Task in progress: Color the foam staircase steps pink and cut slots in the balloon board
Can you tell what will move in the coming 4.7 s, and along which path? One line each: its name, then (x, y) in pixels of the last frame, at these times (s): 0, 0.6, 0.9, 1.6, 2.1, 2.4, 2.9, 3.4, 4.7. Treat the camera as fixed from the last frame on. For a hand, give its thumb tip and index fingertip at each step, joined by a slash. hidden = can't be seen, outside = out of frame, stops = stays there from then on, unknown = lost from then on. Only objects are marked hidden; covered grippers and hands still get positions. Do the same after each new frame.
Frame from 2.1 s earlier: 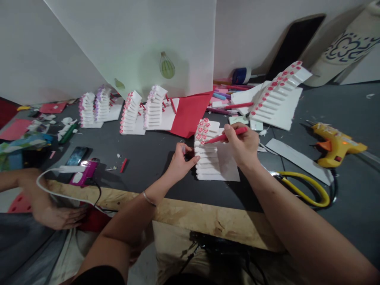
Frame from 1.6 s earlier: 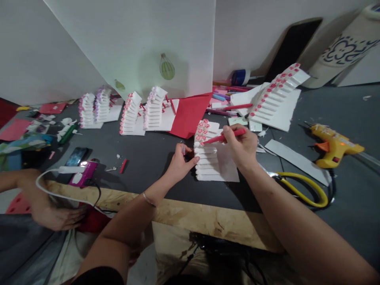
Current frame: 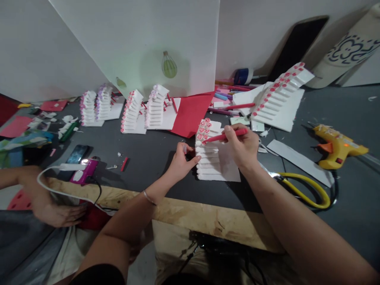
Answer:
pinkish-red marker pen: (226, 136) (226, 137) (219, 140) (220, 142) (224, 140) (222, 140) (221, 140) (220, 140) (218, 141)
right hand: (224, 126)/(222, 136) (228, 125)/(226, 135) (214, 135)/(216, 139) (217, 135)/(218, 142) (221, 133)/(222, 141) (219, 133)/(220, 140) (218, 133)/(218, 140) (216, 134)/(217, 141) (213, 137)/(214, 142)

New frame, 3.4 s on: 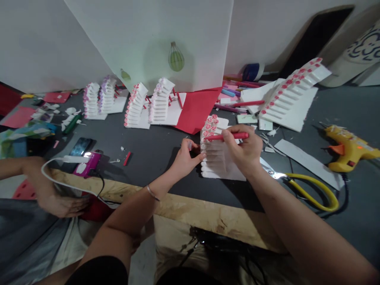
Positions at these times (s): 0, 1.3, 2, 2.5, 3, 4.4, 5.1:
pinkish-red marker pen: (227, 137) (225, 138) (225, 141) (220, 140) (223, 142) (228, 143) (225, 140)
right hand: (223, 130)/(224, 138) (220, 133)/(220, 139) (219, 136)/(220, 142) (217, 137)/(218, 141) (218, 139)/(220, 143) (225, 135)/(225, 143) (221, 138)/(222, 141)

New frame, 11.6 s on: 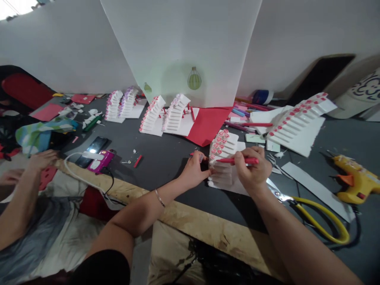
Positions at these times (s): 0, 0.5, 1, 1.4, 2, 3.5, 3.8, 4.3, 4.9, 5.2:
pinkish-red marker pen: (237, 161) (232, 157) (237, 159) (236, 159) (237, 158) (241, 154) (238, 154) (244, 154) (234, 158) (230, 158)
left hand: (215, 172)/(204, 162) (213, 171)/(204, 161) (213, 172)/(204, 161) (214, 171)/(204, 161) (214, 172)/(204, 161) (215, 171)/(204, 161) (215, 171)/(204, 160) (215, 180)/(205, 165) (209, 172)/(202, 162) (205, 170)/(202, 162)
right hand: (235, 153)/(233, 162) (231, 152)/(229, 158) (235, 152)/(232, 160) (236, 152)/(233, 160) (238, 150)/(232, 157) (241, 146)/(236, 154) (238, 148)/(234, 154) (247, 146)/(241, 152) (234, 155)/(231, 158) (229, 157)/(228, 158)

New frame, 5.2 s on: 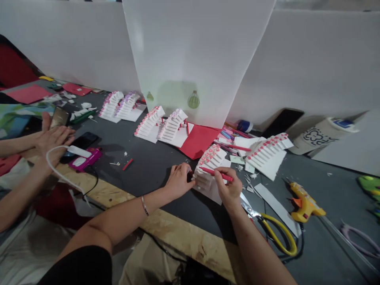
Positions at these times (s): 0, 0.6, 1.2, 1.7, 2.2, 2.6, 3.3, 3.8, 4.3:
right hand: (216, 172)/(215, 173) (217, 172)/(215, 174) (217, 170)/(215, 172) (216, 171)/(213, 173) (219, 171)/(216, 174) (221, 171)/(218, 175) (223, 168)/(219, 172) (220, 168)/(217, 172) (220, 168)/(217, 172)

